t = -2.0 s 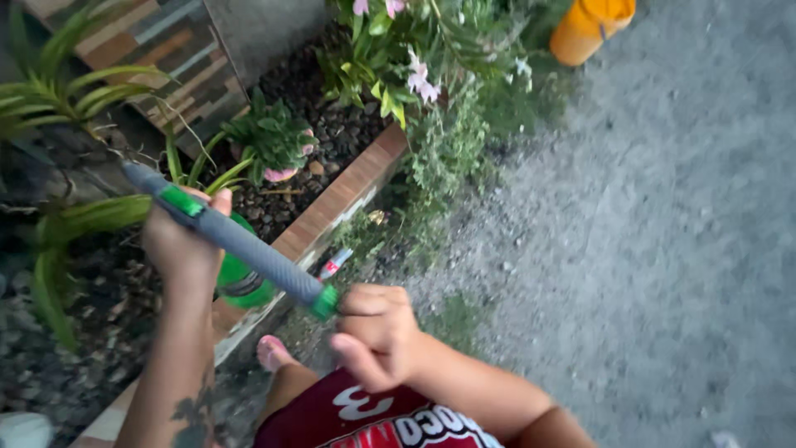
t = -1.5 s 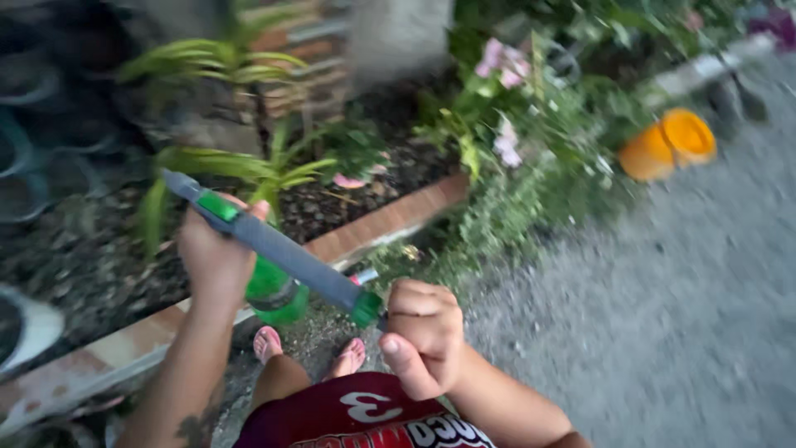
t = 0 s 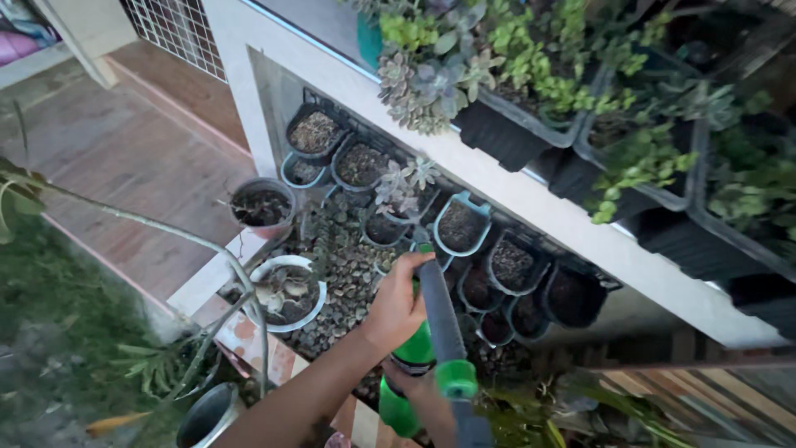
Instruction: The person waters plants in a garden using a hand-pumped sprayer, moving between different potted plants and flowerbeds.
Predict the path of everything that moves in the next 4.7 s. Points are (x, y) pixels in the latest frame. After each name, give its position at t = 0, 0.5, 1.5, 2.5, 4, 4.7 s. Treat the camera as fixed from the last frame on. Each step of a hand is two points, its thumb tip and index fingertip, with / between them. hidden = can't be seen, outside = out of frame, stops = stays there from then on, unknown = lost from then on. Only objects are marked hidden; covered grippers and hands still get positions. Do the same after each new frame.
green bottle sprayer with gray pump: (429, 336) (417, 316) (415, 306) (439, 286) (425, 287) (436, 288)
left hand: (425, 288)/(427, 255) (416, 263)/(413, 230) (407, 260)/(404, 231) (437, 233)/(435, 205) (419, 237)/(416, 209) (434, 239)/(433, 212)
right hand: (381, 371)/(408, 340) (374, 342)/(399, 317) (379, 339)/(390, 315) (399, 313)/(417, 288) (390, 316)/(403, 299) (401, 320)/(407, 307)

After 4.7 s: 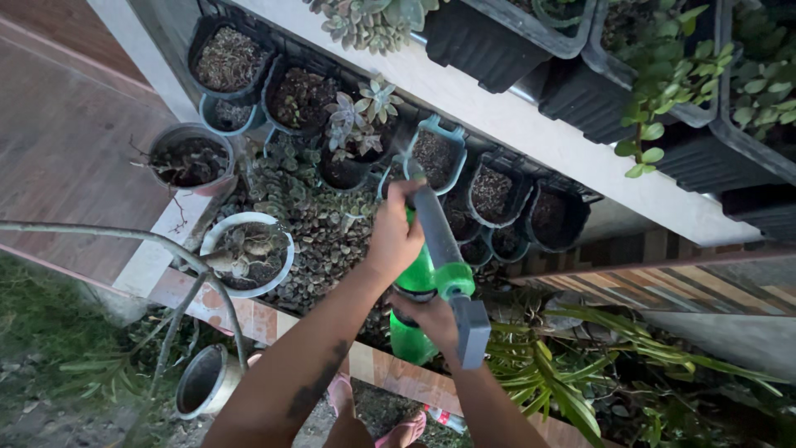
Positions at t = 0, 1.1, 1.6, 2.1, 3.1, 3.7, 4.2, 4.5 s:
green bottle sprayer with gray pump: (428, 261) (417, 283) (349, 278) (352, 277) (330, 263) (347, 243) (329, 273) (315, 284)
left hand: (419, 209)/(415, 178) (409, 233)/(402, 203) (339, 237)/(309, 210) (344, 241)/(320, 220) (323, 227)/(295, 205) (344, 208)/(315, 185) (323, 238)/(292, 216) (308, 244)/(279, 229)
right hand: (394, 298)/(397, 280) (381, 321)/(397, 286) (385, 262)/(352, 270) (342, 324)/(375, 273) (326, 304)/(352, 254) (338, 289)/(366, 242) (323, 318)/(346, 265) (316, 321)/(340, 272)

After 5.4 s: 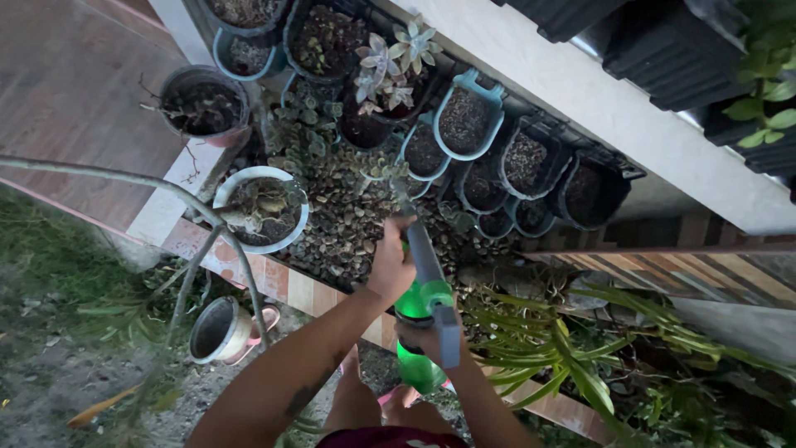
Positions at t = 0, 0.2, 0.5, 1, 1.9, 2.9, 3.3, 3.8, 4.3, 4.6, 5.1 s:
green bottle sprayer with gray pump: (423, 296) (409, 300) (372, 282) (414, 293) (431, 277) (457, 307) (463, 327) (434, 302) (433, 301) (431, 339) (400, 443)
left hand: (417, 244)/(408, 217) (407, 250)/(395, 224) (368, 245)/(345, 219) (418, 250)/(408, 227) (436, 241)/(432, 217) (475, 269)/(479, 247) (489, 292)/(492, 268) (440, 262)/(438, 240) (431, 251)/(434, 231) (413, 292)/(413, 268) (356, 447)/(338, 425)
right hand: (397, 328)/(407, 306) (386, 331)/(402, 299) (362, 305)/(390, 266) (387, 328)/(425, 296) (406, 310)/(444, 287) (425, 323)/(450, 309) (429, 336)/(454, 322) (404, 331)/(423, 306) (397, 332)/(404, 312) (393, 382)/(415, 324) outside/(412, 372)

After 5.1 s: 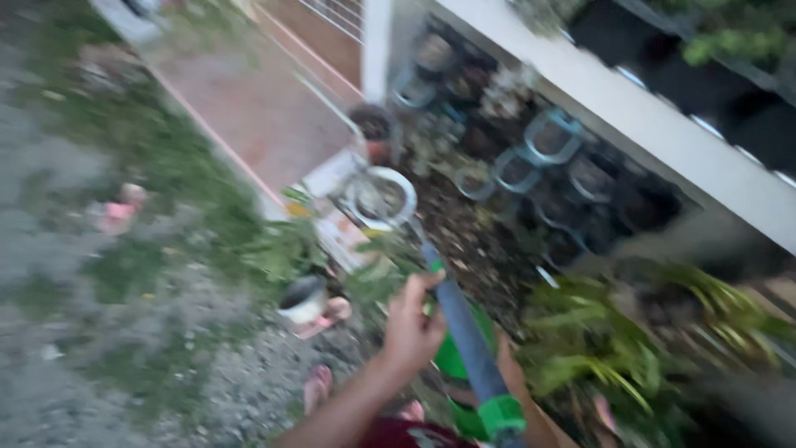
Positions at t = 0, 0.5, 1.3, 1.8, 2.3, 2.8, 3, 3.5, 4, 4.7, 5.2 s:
green bottle sprayer with gray pump: (466, 346) (384, 368) (467, 397) outside outside outside outside outside outside outside outside
left hand: (441, 305)/(437, 277) (357, 340)/(343, 320) (308, 378)/(297, 341) (352, 376)/(347, 333) outside outside outside outside outside outside outside
right hand: (451, 389)/(487, 322) (385, 410)/(398, 341) (398, 400)/(419, 338) (445, 437)/(484, 374) outside outside outside outside outside outside outside

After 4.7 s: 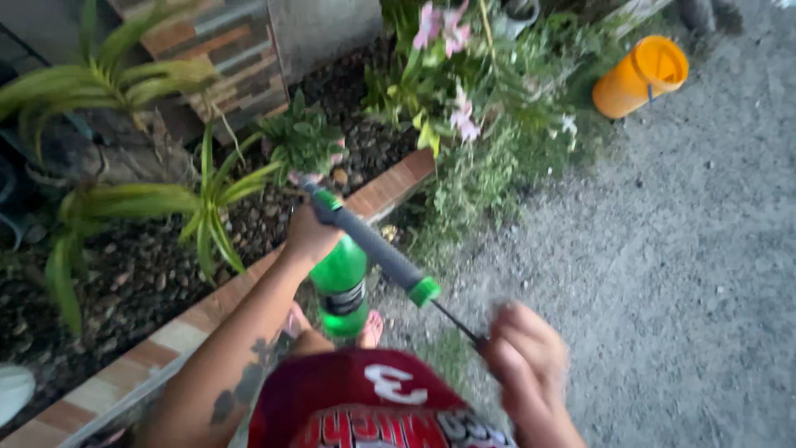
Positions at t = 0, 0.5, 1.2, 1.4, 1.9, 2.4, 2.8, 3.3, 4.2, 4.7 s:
green bottle sprayer with gray pump: (348, 256) (392, 267) (374, 248) (386, 240) (362, 200) (374, 223) (391, 244) (388, 225) (371, 219) (393, 327)
left hand: (351, 219)/(344, 212) (408, 227)/(399, 229) (365, 204)/(356, 179) (378, 200)/(369, 174) (348, 154)/(342, 127) (359, 183)/(346, 158) (378, 206)/(371, 182) (376, 181)/(372, 158) (386, 166)/(382, 150) (425, 184)/(421, 173)
right hand: (503, 342)/(499, 359) (380, 320)/(398, 246) (370, 285)/(383, 248) (367, 275)/(386, 239) (349, 239)/(370, 208) (368, 267)/(380, 226) (383, 284)/(393, 254) (380, 261)/(399, 222) (368, 269)/(378, 223) (354, 287)/(360, 253)

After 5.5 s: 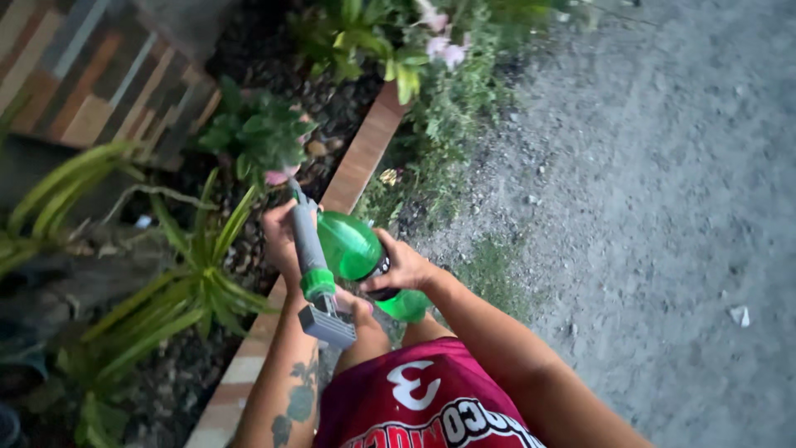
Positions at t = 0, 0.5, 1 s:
green bottle sprayer with gray pump: (338, 251) (331, 265) (371, 268)
left hand: (311, 213)/(292, 205) (291, 227)/(278, 216) (342, 230)/(323, 218)
right hand: (364, 289)/(363, 233) (355, 299)/(348, 243) (384, 303)/(382, 251)

